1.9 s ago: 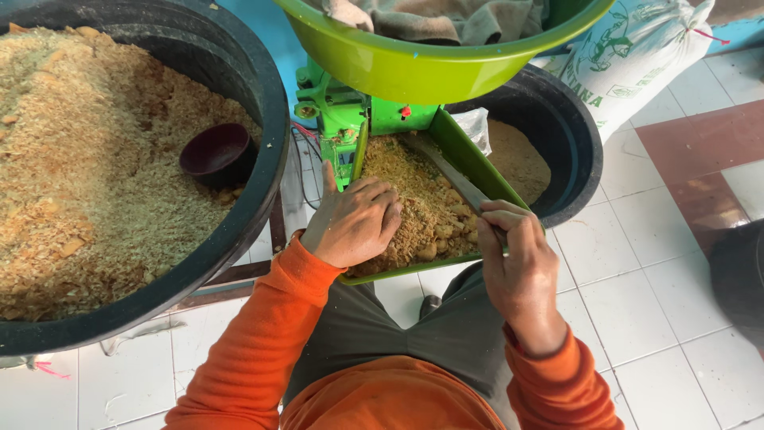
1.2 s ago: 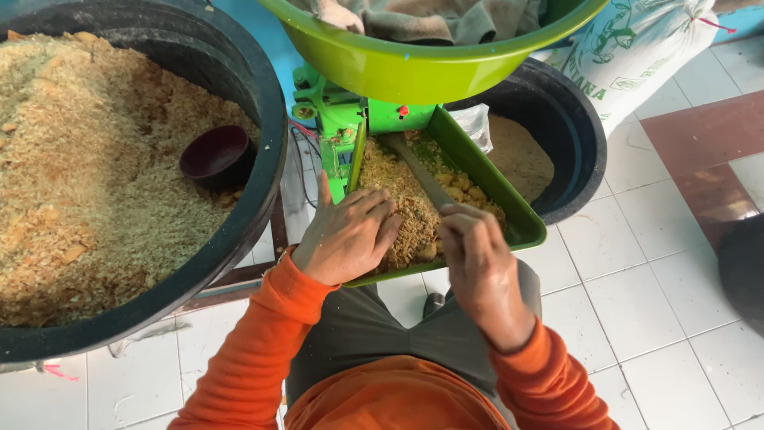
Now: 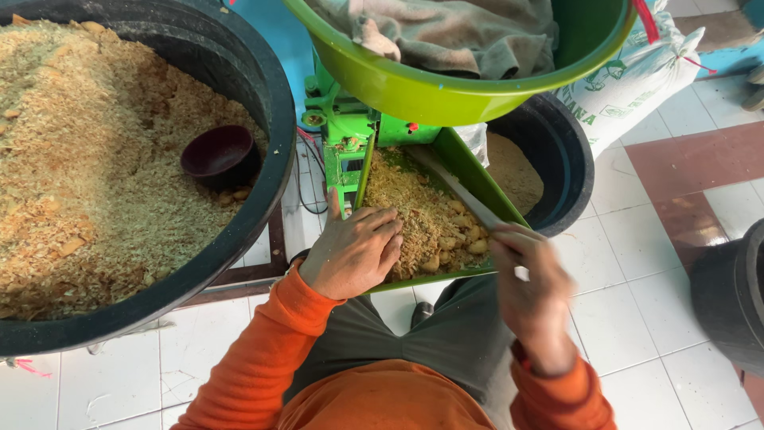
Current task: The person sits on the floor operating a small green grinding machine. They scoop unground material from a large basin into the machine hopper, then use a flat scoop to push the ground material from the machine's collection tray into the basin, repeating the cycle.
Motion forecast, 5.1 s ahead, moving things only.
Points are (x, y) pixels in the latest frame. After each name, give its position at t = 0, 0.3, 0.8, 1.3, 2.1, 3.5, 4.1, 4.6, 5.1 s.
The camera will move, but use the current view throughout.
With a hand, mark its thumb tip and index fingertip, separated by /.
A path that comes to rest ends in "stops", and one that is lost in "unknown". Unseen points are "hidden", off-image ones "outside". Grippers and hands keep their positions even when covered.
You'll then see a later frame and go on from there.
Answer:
long wooden spatula: (470, 201) (453, 212) (440, 205) (500, 218) (476, 204) (464, 223) (500, 220) (533, 232) (487, 212)
right hand: (496, 247)/(506, 241) (493, 257)/(503, 248) (457, 250)/(467, 240) (531, 268)/(538, 254) (490, 236)/(491, 219) (487, 256)/(493, 245) (552, 270)/(559, 256) (585, 276)/(592, 265) (522, 255)/(525, 242)

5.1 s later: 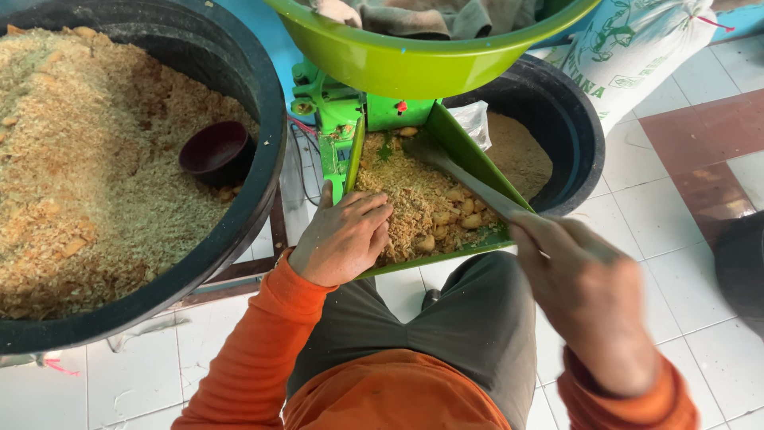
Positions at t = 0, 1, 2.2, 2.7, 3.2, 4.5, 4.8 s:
long wooden spatula: (480, 189) (466, 182) (538, 203) (464, 175) (473, 165) (447, 167) (498, 176)
right hand: (519, 232)/(522, 218) (512, 222)/(510, 208) (601, 238)/(602, 220) (494, 213)/(500, 199) (521, 201)/(523, 184) (456, 194)/(463, 181) (586, 215)/(583, 199)

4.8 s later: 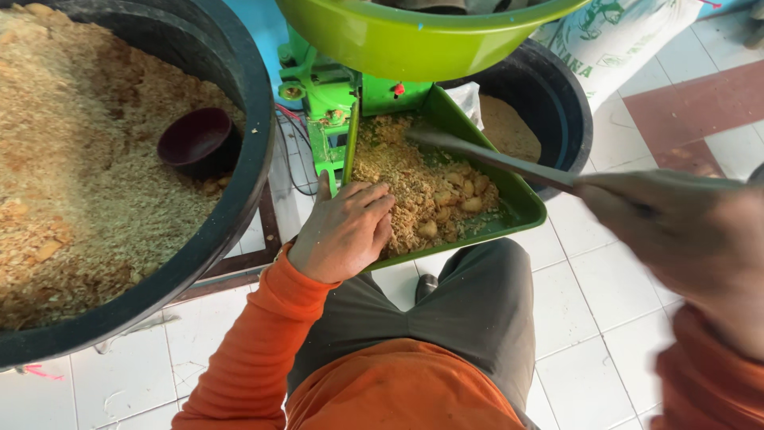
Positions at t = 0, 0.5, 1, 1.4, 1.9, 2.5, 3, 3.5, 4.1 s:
long wooden spatula: (507, 162) (449, 186) (471, 154) (557, 195) (489, 165) (461, 153) (454, 152) (534, 196) (456, 156)
right hand: (601, 201)/(597, 184) (502, 223)/(501, 204) (511, 182)/(519, 177) (626, 215)/(622, 200) (533, 206)/(540, 193) (478, 180)/(484, 170) (465, 173)/(470, 165) (605, 230)/(597, 213) (474, 187)/(479, 178)

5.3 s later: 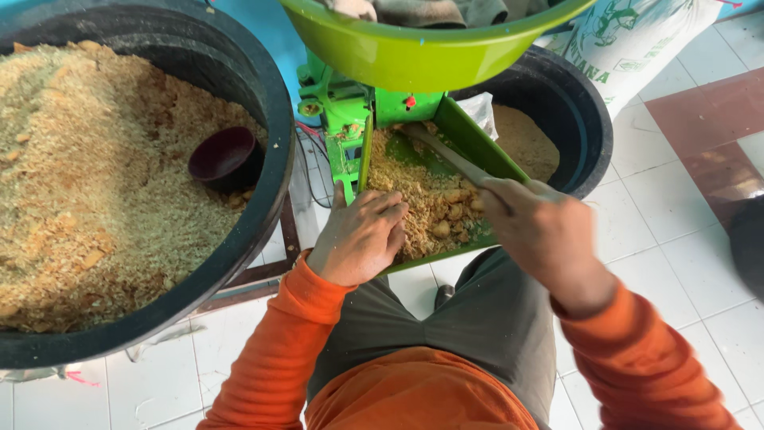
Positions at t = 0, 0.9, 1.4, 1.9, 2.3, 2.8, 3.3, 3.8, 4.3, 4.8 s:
long wooden spatula: (466, 167) (484, 177) (497, 164) (574, 214) (621, 218) (674, 245) (676, 250) (537, 187) (498, 176) (500, 175)
pile of crumbs and chunks: (424, 205) (424, 204) (426, 201) (418, 200) (418, 182) (408, 173) (415, 171) (410, 199) (420, 185) (409, 190)
left hand: (397, 228)/(401, 209) (397, 225)/(401, 209) (400, 225)/(402, 210) (398, 227)/(401, 210) (423, 229)/(438, 223) (469, 234)/(501, 215) (488, 240)/(520, 219) (391, 162)/(393, 160) (401, 210)/(407, 193) (394, 249)/(396, 239)
right hand: (483, 191)/(488, 181) (521, 217)/(522, 202) (541, 189)/(540, 175) (622, 252)/(622, 237) (666, 246)/(663, 234) (650, 238)/(646, 223) (651, 250)/(647, 235) (576, 223)/(581, 206) (524, 203)/(529, 194) (531, 200)/(536, 199)

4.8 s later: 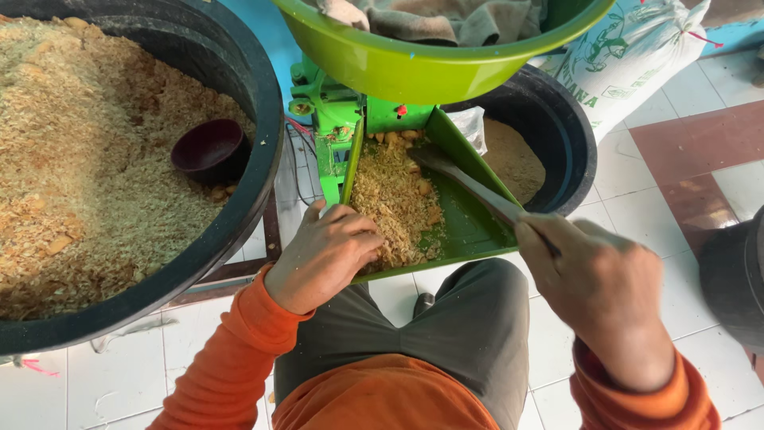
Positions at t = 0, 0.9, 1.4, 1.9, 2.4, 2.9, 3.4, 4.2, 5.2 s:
long wooden spatula: (483, 193) (516, 204) (481, 203) (470, 203) (453, 186) (444, 175) (540, 232) (468, 190) (454, 195)
pile of crumbs and chunks: (394, 201) (395, 205) (392, 207) (390, 205) (392, 204) (392, 202) (400, 200) (405, 202) (407, 213)
left hand: (375, 258)/(378, 248) (365, 257)/(368, 253) (357, 250)/(357, 251) (360, 253)/(360, 251) (357, 248)/(358, 249) (358, 250)/(358, 252) (377, 166)/(369, 170) (366, 163)/(368, 148) (358, 172)/(367, 151)
right hand: (512, 221)/(517, 219) (578, 256)/(581, 238) (513, 238)/(520, 226) (495, 231)/(501, 225) (468, 214)/(471, 207) (452, 201)/(458, 190) (589, 274)/(595, 254) (490, 220)/(497, 213) (465, 228)/(471, 219)

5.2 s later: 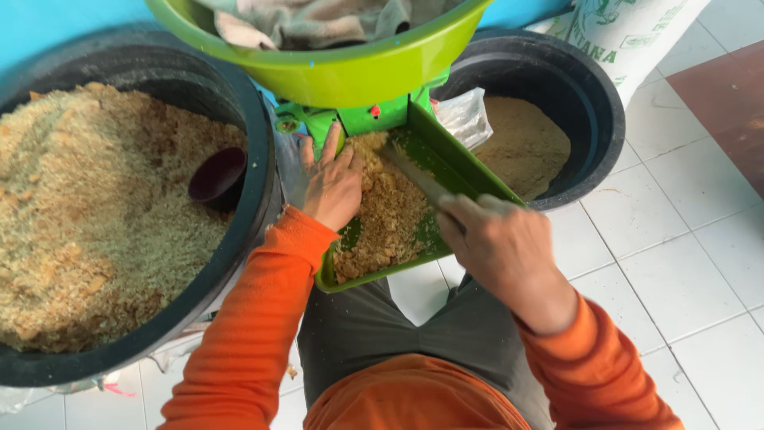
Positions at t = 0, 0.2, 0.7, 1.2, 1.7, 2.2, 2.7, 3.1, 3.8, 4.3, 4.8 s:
long wooden spatula: (430, 188) (424, 184) (424, 187) (410, 196) (449, 185) (447, 186) (393, 203) (400, 181) (451, 178) (435, 171) (496, 185)
pile of crumbs and chunks: (384, 213) (386, 211) (384, 210) (383, 213) (384, 203) (375, 203) (369, 206) (378, 207) (366, 197) (374, 200) (373, 204)
left hand: (349, 177)/(355, 156) (350, 175)/(357, 157) (353, 195)/(362, 179) (359, 205)/(370, 177) (360, 202)/(358, 199) (364, 231)/(364, 218) (352, 226)/(354, 225) (355, 216)/(354, 216) (366, 264)/(362, 262) (353, 207)/(348, 211) (364, 192)/(358, 185)
right hand: (446, 219)/(451, 209) (440, 211)/(446, 204) (445, 223)/(452, 214) (428, 224)/(435, 214) (477, 219)/(483, 206) (487, 221)/(489, 204) (415, 228)/(422, 218) (422, 210)/(432, 207) (482, 214)/(494, 200) (460, 196)/(471, 183) (547, 250)/(563, 217)

